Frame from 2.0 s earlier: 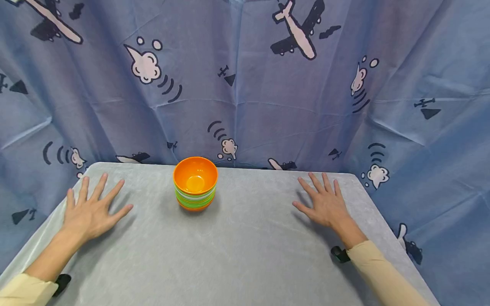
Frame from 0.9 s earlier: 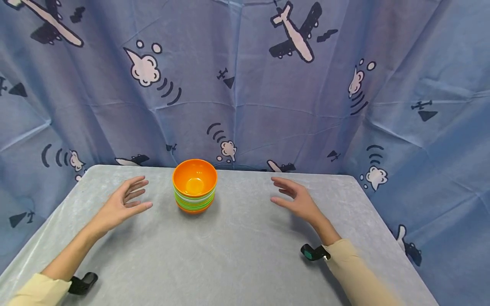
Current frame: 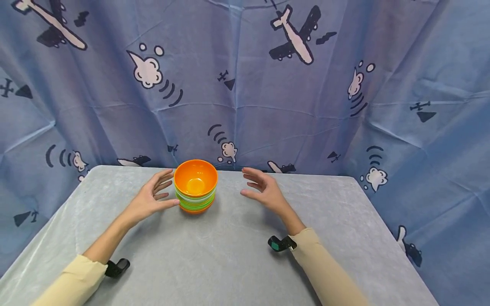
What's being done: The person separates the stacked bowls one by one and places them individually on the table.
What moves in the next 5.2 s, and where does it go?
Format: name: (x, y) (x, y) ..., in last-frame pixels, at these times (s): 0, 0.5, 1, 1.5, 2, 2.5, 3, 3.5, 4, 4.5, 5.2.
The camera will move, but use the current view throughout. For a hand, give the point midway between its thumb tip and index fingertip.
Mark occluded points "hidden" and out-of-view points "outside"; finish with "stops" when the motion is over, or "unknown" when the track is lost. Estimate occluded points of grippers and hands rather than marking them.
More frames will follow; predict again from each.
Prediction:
orange bowl: (195, 178) (195, 178) (196, 179) (196, 178) (197, 175) (205, 169) (227, 158) (250, 160) (258, 168) (257, 173) (251, 179)
left hand: (185, 184) (193, 182) (196, 182) stops
right hand: (251, 180) (227, 175) (216, 177) (212, 176) (213, 172) (221, 167) (244, 158) (265, 159) (272, 168) (271, 172) (265, 178)

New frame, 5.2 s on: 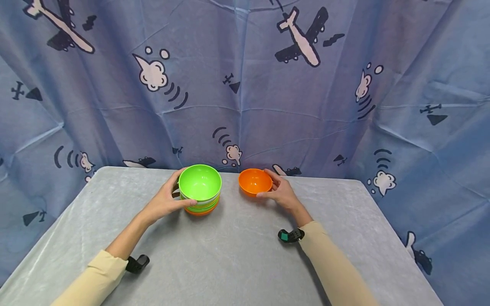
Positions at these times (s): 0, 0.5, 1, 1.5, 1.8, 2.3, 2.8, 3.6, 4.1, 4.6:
green bowl: (200, 183) (200, 183) (200, 183) (200, 183) (200, 183) (200, 183) (200, 183) (200, 183) (203, 179) (219, 169)
right hand: (269, 181) (274, 178) (277, 167) (267, 167) (255, 168) (233, 174) (220, 182) (217, 181) (221, 177) (238, 168)

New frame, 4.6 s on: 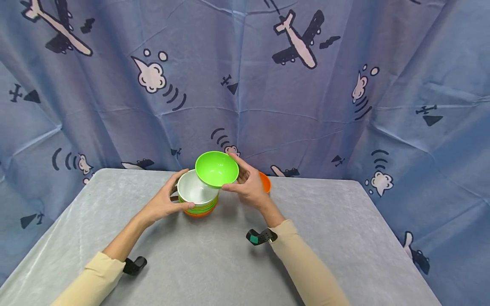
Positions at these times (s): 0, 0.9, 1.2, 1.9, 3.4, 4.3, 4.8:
green bowl: (217, 170) (277, 176) (288, 177) (293, 181) (289, 187) stops
right hand: (236, 169) (292, 177) (304, 178) (309, 181) (313, 174) (273, 173) (247, 175)

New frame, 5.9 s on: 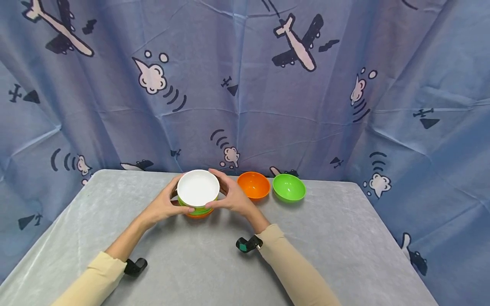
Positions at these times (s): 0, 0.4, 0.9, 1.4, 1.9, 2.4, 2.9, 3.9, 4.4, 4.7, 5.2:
white bowl: (198, 188) (198, 188) (198, 188) (205, 178) (239, 172) (278, 171) (303, 178) (331, 186) (327, 189) stops
right hand: (216, 187) (214, 187) (212, 187) (220, 179) (253, 173) (292, 173) (315, 180) (344, 187) (339, 190) (336, 190) (340, 184)

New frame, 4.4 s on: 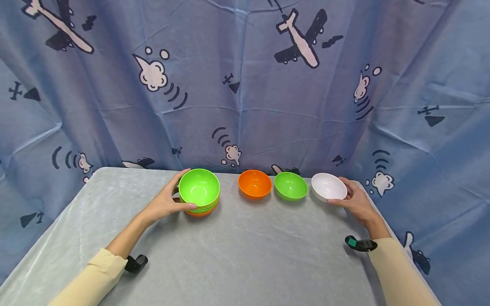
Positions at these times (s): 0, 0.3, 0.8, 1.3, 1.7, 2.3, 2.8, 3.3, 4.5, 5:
green bowl: (199, 187) (199, 187) (199, 187) (199, 187) (199, 187) (199, 187) (199, 187) (199, 188) (238, 171) (275, 172)
right hand: (341, 188) (339, 189) (343, 182) (333, 171) (301, 171) (255, 176) (223, 185) (215, 188) (252, 172) (288, 173)

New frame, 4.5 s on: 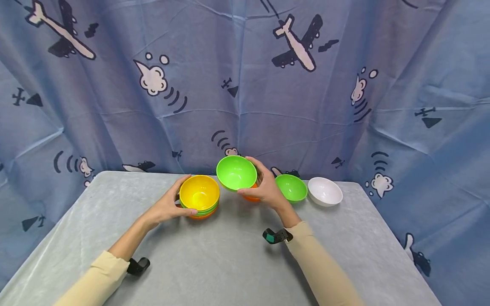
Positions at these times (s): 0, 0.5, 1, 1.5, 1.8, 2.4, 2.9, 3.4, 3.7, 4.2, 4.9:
green bowl: (237, 173) (273, 174) (313, 177) (348, 177) (363, 183) (362, 194) stops
right hand: (251, 174) (286, 175) (327, 178) (360, 179) (374, 182) (374, 193) (372, 194) (371, 184) (356, 178) (320, 177) (284, 177)

